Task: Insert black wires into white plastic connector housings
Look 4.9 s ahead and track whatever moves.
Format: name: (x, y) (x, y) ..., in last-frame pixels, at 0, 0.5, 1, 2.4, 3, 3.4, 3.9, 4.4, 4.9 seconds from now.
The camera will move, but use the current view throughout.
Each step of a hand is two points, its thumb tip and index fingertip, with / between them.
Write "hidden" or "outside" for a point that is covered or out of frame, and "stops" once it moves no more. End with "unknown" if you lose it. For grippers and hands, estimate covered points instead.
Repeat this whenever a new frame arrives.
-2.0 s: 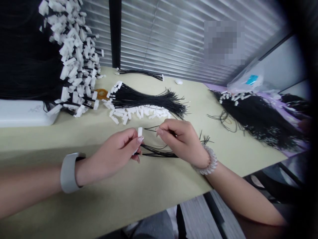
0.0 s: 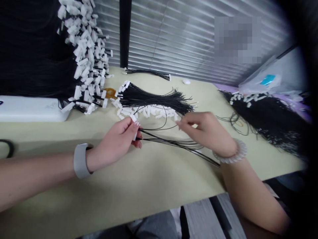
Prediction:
small white connector housing: (134, 119) (141, 125) (141, 125) (147, 132) (148, 134) (141, 123) (141, 123) (142, 125) (143, 125)
black wire harness with white plug: (164, 140) (157, 140) (166, 142) (163, 154) (163, 156) (155, 139) (155, 142) (156, 146) (156, 146)
left hand: (140, 122)/(140, 130) (145, 131)/(145, 138) (147, 130)/(145, 138) (149, 138)/(145, 149) (151, 139)/(146, 149) (146, 126)/(144, 136) (147, 127)/(144, 136) (148, 130)/(144, 138) (149, 131)/(144, 139)
right hand: (180, 125)/(185, 132) (157, 140)/(155, 145) (180, 121)/(176, 121) (162, 135)/(160, 134) (161, 136)/(158, 135) (159, 143)/(159, 146) (157, 140)/(157, 146) (155, 141)/(157, 149) (155, 141)/(156, 148)

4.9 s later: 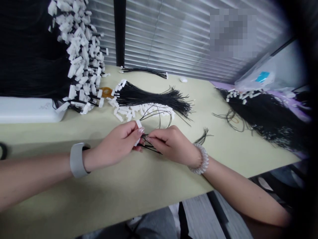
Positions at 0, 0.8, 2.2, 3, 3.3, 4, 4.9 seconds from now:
small white connector housing: (139, 124) (140, 124) (142, 127) (143, 130) (144, 133) (142, 129) (136, 121)
black wire harness with white plug: (153, 145) (164, 140) (159, 143) (161, 146) (160, 150) (159, 146) (151, 137)
left hand: (145, 129)/(141, 138) (144, 130)/(142, 138) (146, 133)/(144, 142) (146, 136)/(143, 146) (148, 138)/(143, 149) (146, 134)/(143, 143) (142, 126)/(141, 134)
right hand: (151, 139)/(153, 147) (216, 91)/(214, 86) (162, 133)/(161, 136) (162, 128)/(157, 127) (159, 129)/(155, 130) (162, 123)/(159, 118) (152, 138)/(152, 144)

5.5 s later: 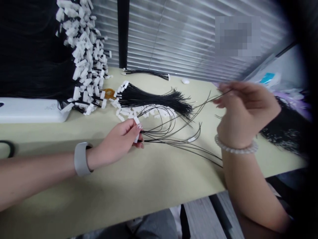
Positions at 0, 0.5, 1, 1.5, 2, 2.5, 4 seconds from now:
small white connector housing: (137, 121) (142, 125) (144, 127) (146, 130) (140, 122) (136, 120) (144, 127)
black wire harness with white plug: (164, 135) (166, 142) (163, 149) (162, 152) (157, 140) (151, 135) (162, 143)
left hand: (142, 125)/(141, 133) (145, 132)/(144, 140) (147, 133)/(145, 143) (147, 134)/(145, 145) (144, 127)/(143, 136) (141, 124)/(142, 131) (146, 133)/(144, 141)
right hand: (229, 95)/(231, 85) (181, 116)/(177, 111) (163, 130)/(160, 130) (163, 132)/(159, 131) (162, 135)/(163, 135) (156, 137)/(156, 137) (167, 127)/(167, 131)

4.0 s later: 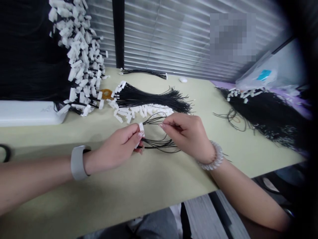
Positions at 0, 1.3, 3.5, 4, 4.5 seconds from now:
small white connector housing: (141, 127) (143, 133) (131, 116) (137, 121) (140, 124)
black wire harness with white plug: (160, 143) (159, 150) (162, 134) (158, 143) (158, 147)
left hand: (144, 133)/(142, 141) (145, 138)/(143, 146) (135, 121)/(135, 131) (140, 126)/(140, 135) (143, 130)/(140, 140)
right hand: (164, 126)/(165, 130) (157, 131)/(152, 133) (240, 84)/(246, 70) (159, 129)/(156, 130) (156, 133)/(153, 133)

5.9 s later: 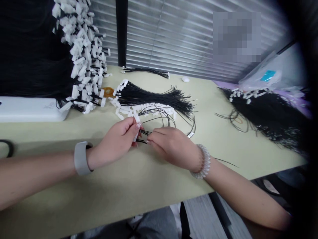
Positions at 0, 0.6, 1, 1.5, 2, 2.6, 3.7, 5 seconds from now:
small white connector housing: (137, 118) (135, 118) (134, 118) (137, 119) (139, 120) (142, 124) (129, 113) (137, 120)
black wire harness with white plug: (152, 131) (151, 130) (155, 132) (161, 134) (158, 140) (158, 144) (156, 126) (156, 129)
left hand: (142, 123)/(141, 132) (140, 122)/(140, 130) (139, 121)/(139, 130) (140, 123)/(142, 132) (142, 126)/(142, 133) (144, 130)/(144, 138) (134, 117)/(137, 124) (142, 126)/(141, 133)
right hand: (149, 141)/(151, 144) (154, 140)/(153, 141) (169, 123)/(166, 125) (228, 86)/(218, 83) (159, 127)/(164, 133) (156, 128)/(159, 135) (175, 109)/(174, 117) (152, 142)/(152, 147)

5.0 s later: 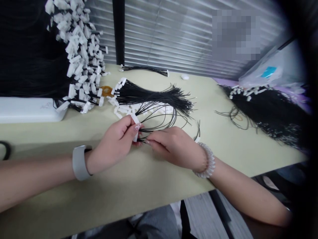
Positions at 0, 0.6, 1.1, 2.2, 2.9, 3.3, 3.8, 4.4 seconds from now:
small white connector housing: (135, 119) (137, 119) (134, 116) (129, 113) (130, 114) (131, 114) (132, 114) (136, 118)
black wire harness with white plug: (155, 128) (155, 129) (160, 129) (154, 128) (153, 128) (154, 128) (158, 127) (158, 137)
left hand: (140, 125)/(140, 132) (141, 125)/(139, 133) (138, 122)/(140, 128) (133, 117)/(137, 123) (135, 118)/(138, 125) (136, 119)/(138, 126) (136, 119)/(138, 126) (140, 122)/(142, 131)
right hand: (151, 141)/(152, 146) (149, 140)/(150, 145) (203, 95)/(197, 89) (168, 137)/(168, 142) (163, 134)/(162, 138) (159, 139)/(158, 143) (199, 104)/(193, 97) (170, 124)/(163, 124)

